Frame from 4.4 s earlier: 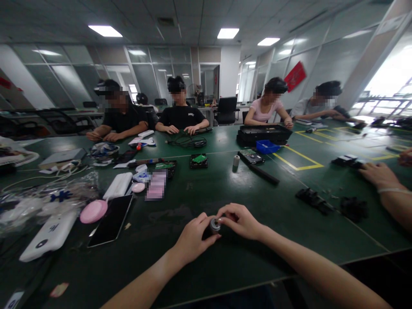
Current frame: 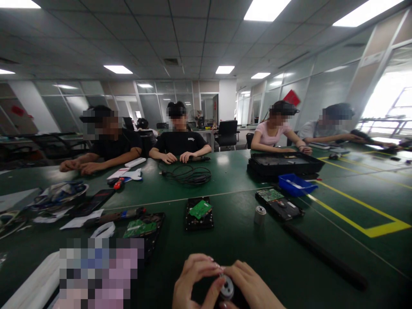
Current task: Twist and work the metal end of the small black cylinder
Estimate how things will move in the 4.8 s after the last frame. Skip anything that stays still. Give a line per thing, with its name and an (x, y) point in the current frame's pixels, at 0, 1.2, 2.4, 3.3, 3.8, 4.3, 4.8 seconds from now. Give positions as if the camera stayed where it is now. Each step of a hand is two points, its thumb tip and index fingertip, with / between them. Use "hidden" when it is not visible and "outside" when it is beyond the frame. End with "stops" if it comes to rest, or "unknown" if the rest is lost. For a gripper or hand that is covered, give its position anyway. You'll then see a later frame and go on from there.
left hand: (218, 278)/(220, 268) (226, 290)/(232, 286) (227, 284)/(229, 280) (228, 284)/(228, 280) (233, 294)/(229, 277) (228, 289)/(222, 281) (224, 283)/(228, 280)
right hand: outside/(216, 279) (228, 305)/(217, 284) (225, 306)/(216, 283) (224, 306)/(216, 285) (230, 308)/(218, 286) (227, 306)/(217, 284) outside/(217, 284)

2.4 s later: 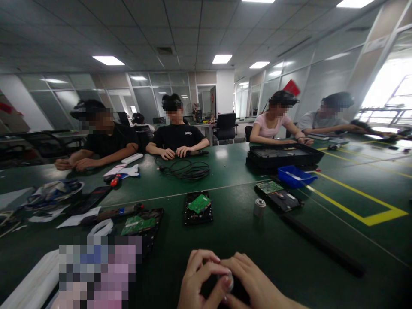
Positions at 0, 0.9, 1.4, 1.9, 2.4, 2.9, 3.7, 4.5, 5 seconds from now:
left hand: (227, 278)/(229, 274) (228, 278)/(228, 273) (233, 287)/(229, 270) (227, 282)/(221, 275) (223, 276)/(227, 274) (226, 279)/(229, 270) (213, 261)/(214, 258) (216, 272)/(219, 268) (223, 280)/(227, 275)
right hand: (225, 299)/(216, 277) (224, 299)/(216, 278) (230, 300)/(218, 279) (227, 299)/(217, 277) (227, 304)/(217, 277) (230, 303)/(217, 276) (228, 306)/(214, 272) stops

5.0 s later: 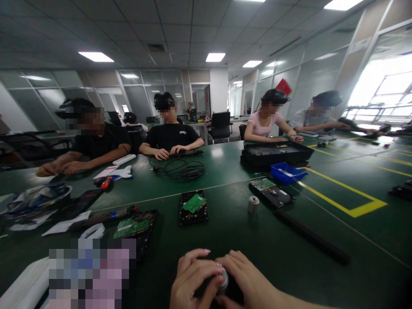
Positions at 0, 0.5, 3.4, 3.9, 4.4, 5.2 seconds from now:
left hand: (218, 279)/(221, 274) (222, 282)/(220, 258) unknown
right hand: (223, 305)/(212, 273) (230, 300)/(219, 254) (227, 246)/(225, 243) (220, 271)/(221, 278) (220, 276)/(221, 284) (232, 255)/(233, 257)

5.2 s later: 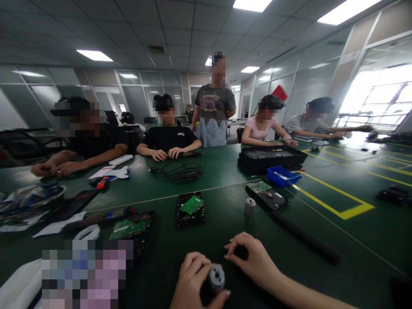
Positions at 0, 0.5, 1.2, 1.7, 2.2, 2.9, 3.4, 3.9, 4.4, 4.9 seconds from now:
right hand: (229, 256)/(230, 258) (220, 270)/(229, 285) (225, 253)/(241, 265) (234, 255)/(243, 254) (218, 272)/(236, 282) (225, 254)/(241, 260) (226, 252)/(241, 257) (218, 276)/(234, 288) (217, 279)/(227, 285) (231, 243)/(244, 250)

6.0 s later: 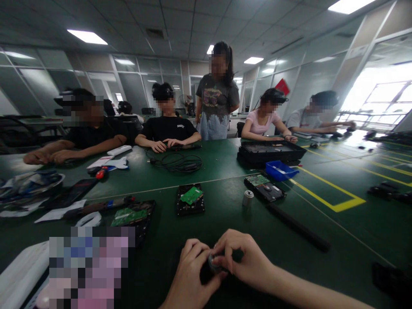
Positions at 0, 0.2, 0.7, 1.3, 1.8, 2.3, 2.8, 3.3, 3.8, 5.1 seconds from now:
right hand: (215, 260)/(230, 271) (214, 262)/(230, 266) (226, 238)/(239, 242) (226, 236)/(240, 244) (216, 260)/(230, 270) (221, 246)/(238, 255) (228, 248)/(239, 248) (227, 235)/(241, 243) (215, 259)/(230, 271) (226, 238)/(238, 246)

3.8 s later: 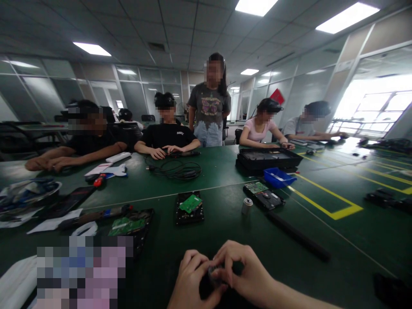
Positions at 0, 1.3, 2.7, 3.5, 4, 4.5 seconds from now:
right hand: (215, 271)/(230, 284) (226, 249)/(238, 257) (227, 244)/(240, 249) (220, 252)/(217, 250) (213, 272)/(214, 269) (213, 274)/(209, 270)

